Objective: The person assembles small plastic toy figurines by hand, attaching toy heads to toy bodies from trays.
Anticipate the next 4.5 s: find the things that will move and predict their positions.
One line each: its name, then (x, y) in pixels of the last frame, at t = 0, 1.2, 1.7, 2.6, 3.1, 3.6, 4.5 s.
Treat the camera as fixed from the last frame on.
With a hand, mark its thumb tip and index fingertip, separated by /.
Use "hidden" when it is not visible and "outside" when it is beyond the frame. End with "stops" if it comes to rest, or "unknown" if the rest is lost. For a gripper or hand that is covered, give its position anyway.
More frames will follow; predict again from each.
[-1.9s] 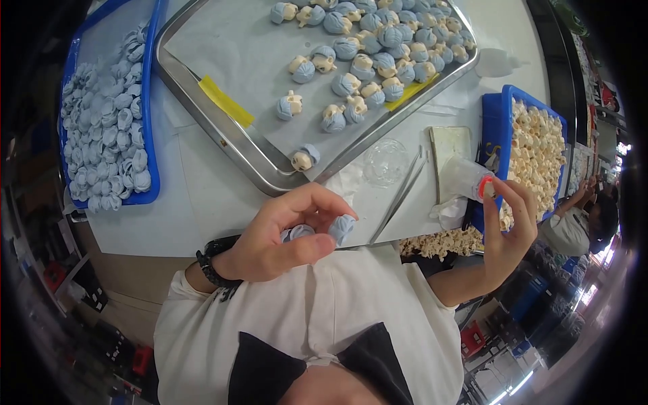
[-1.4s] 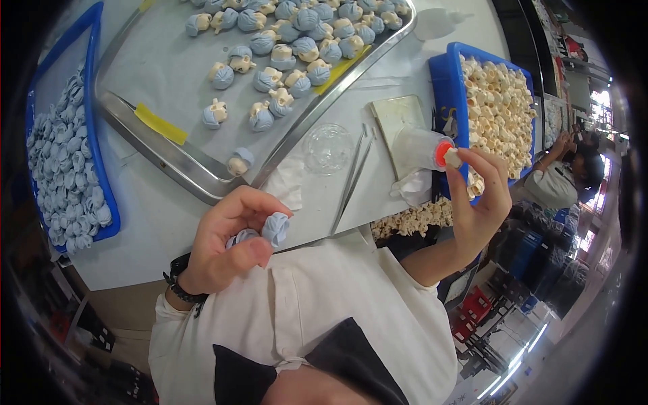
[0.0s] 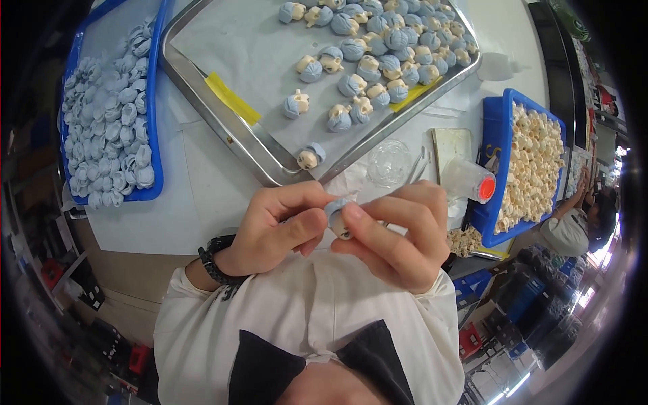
cream toy head: (342, 228) (262, 50) stops
blue toy hair cap: (335, 210) (266, 59) stops
assembled toy head with blue hair: (296, 104) (296, 104) (333, 200) (325, 226) (329, 234) (330, 235) (338, 241)
blue toy hair cap: hidden hidden hidden (270, 232) (271, 235) (271, 238) (274, 250)
left hand: (317, 216)/(341, 207) (304, 243)/(325, 243) (291, 233)/(312, 222) (325, 251)/(311, 204) (325, 254)/(313, 209) (325, 260)/(312, 217) (331, 269)/(318, 222)
right hand: (343, 245)/(356, 207) (312, 122)/(305, 91) (350, 204)/(342, 177) (349, 263)/(341, 229) (393, 265)/(358, 236) (420, 229)/(368, 237) (405, 270)/(415, 186)

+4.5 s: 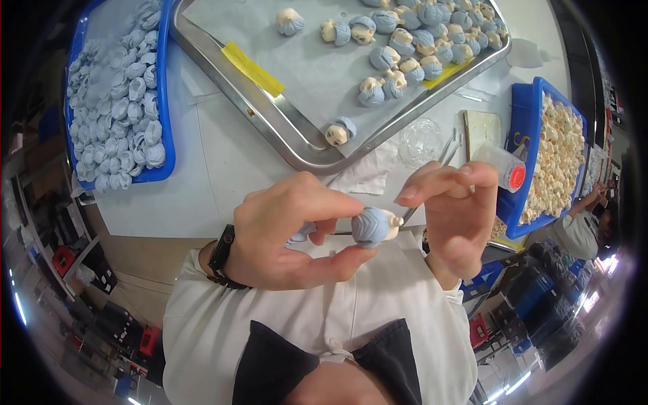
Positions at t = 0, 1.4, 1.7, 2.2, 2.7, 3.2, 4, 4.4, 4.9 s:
assembled toy head with blue hair: (375, 227) (383, 227) (320, 158) (305, 82) (305, 100) stops
blue toy hair cap: (300, 235) (310, 234) (257, 193) (264, 213) (275, 241) (260, 237) (264, 244) (336, 235) (325, 234)
left hand: (362, 257)/(352, 205) (367, 251)/(368, 203) (315, 189)/(298, 147) (298, 99)/(297, 70) (284, 173)/(326, 179) (258, 160)/(282, 170) (248, 182)/(278, 202) (363, 205)/(371, 203) (325, 226)/(369, 192)
right hand: (444, 261)/(458, 169) (387, 241)/(448, 192) (391, 220)/(440, 159) (401, 206)/(444, 153) (404, 208)/(447, 155) (400, 213)/(443, 159) (441, 205)/(495, 157) (539, 230)/(573, 231) (546, 185)/(555, 174)

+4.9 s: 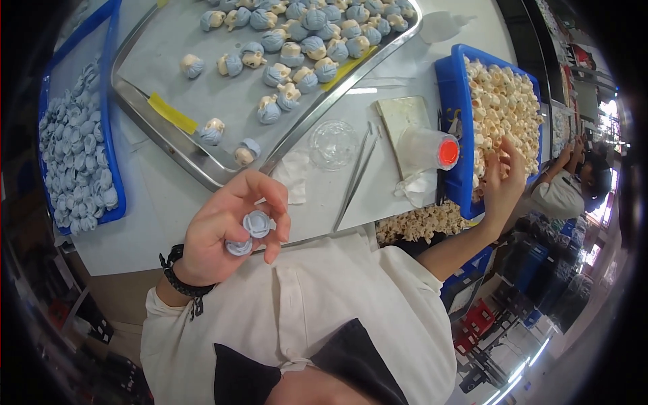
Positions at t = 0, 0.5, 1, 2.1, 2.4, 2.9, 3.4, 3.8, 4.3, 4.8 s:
blue toy hair cap: (258, 224) (259, 210) (229, 210) (264, 208) (262, 206) (268, 204) (261, 198) (270, 206) (273, 198) (266, 199)
blue toy hair cap: (239, 245) (235, 244) (212, 244) (242, 247) (239, 242) (243, 241) (235, 241) (238, 246) (239, 242) (240, 241)
cream toy head: hidden hidden hidden hidden hidden hidden hidden (344, 201) (329, 212) (299, 228)
left hand: (239, 238)/(273, 201) (248, 224)/(269, 205) (214, 210)/(234, 198) (264, 203)/(286, 204) (247, 189)/(287, 203) (247, 176)/(304, 200) (237, 176)/(295, 195) (253, 179)/(295, 202) (255, 194)/(291, 188) (254, 207)/(287, 187)
right hand: (497, 154)/(505, 139) (398, 208)/(399, 170) (316, 214)/(293, 188) (492, 152)/(497, 145) (491, 152)/(497, 147) (492, 153)/(497, 145) (499, 155)/(506, 149) (344, 242)/(344, 213) (325, 222)/(320, 195) (313, 238)/(289, 202)

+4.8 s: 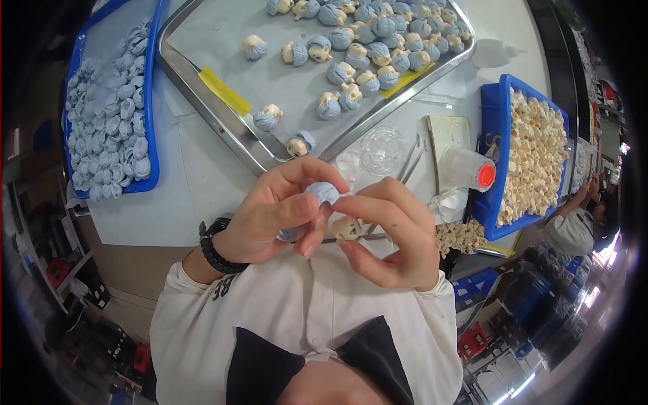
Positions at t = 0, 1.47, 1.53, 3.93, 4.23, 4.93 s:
blue toy hair cap: (321, 194) (310, 174) (311, 175) hidden (313, 177) (315, 178)
blue toy hair cap: (290, 233) (284, 222) (286, 222) hidden (285, 220) (286, 220)
cream toy head: (347, 228) (520, 219) (514, 203) (495, 190) (504, 188) (491, 186)
left hand: (313, 202)/(342, 186) (290, 159)/(331, 162) (292, 157)/(332, 164) unknown
right hand: (357, 239)/(345, 202) (496, 221)/(524, 202) (507, 209)/(530, 191) (489, 197)/(503, 188) (499, 196)/(518, 188) (491, 195)/(503, 183)

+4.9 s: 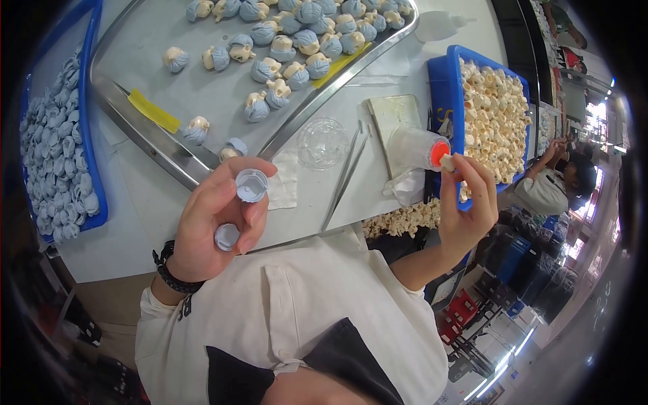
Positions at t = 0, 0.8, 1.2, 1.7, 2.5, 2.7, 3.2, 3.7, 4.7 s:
blue toy hair cap: (251, 185) (280, 205) (270, 205) (270, 212) (232, 98) (237, 86) stops
blue toy hair cap: (227, 236) hidden hidden hidden (199, 243) (177, 248) (210, 249) (250, 249) (288, 234)
cream toy head: (448, 163) (302, 226) (285, 212) (282, 220) (231, 87) (236, 76) stops
left hand: (223, 176)/(269, 171) (260, 217)/(288, 179) (257, 221)/(275, 178) (254, 229)/(272, 190) (204, 189)/(245, 179) (143, 177)/(181, 177) (170, 230)/(233, 221) (221, 252)/(267, 243) (280, 249)/(298, 221)
right hand: (449, 172)/(460, 159) (297, 247)/(313, 217) (287, 229)/(300, 205) (280, 247)/(287, 211) (238, 110)/(233, 75) (237, 120)/(224, 82) (227, 309)/(224, 290) (434, 258)/(459, 206) (324, 245)/(327, 243)

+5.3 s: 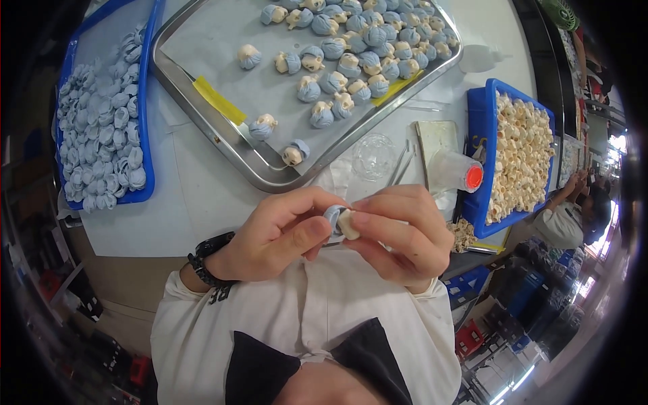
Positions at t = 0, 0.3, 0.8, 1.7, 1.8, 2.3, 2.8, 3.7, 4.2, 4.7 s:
blue toy hair cap: (334, 220) (335, 218) (338, 232) (338, 215) (337, 219) (340, 223) (340, 223) (343, 228) (337, 224) (336, 222)
cream toy head: (348, 225) (351, 224) (348, 235) (359, 222) (419, 214) (477, 182) (479, 187) (461, 214) (353, 233) (353, 231)
left hand: (327, 226)/(347, 209) (329, 225)/(344, 210) (328, 234)/(341, 226) (329, 229)/(328, 209) (326, 229)/(328, 208) (329, 236)/(332, 215) (330, 238)/(332, 214) (330, 241)/(338, 216) (326, 237)/(333, 213) (328, 237)/(326, 220)
right hand: (351, 242)/(359, 216) (354, 236)/(357, 207) (336, 246)/(351, 209) (365, 235)/(373, 212) (416, 224)/(436, 207) (477, 190)/(489, 176) (476, 194)/(491, 184) (442, 216)/(471, 201) (358, 247)/(367, 222) (352, 252)/(364, 217)

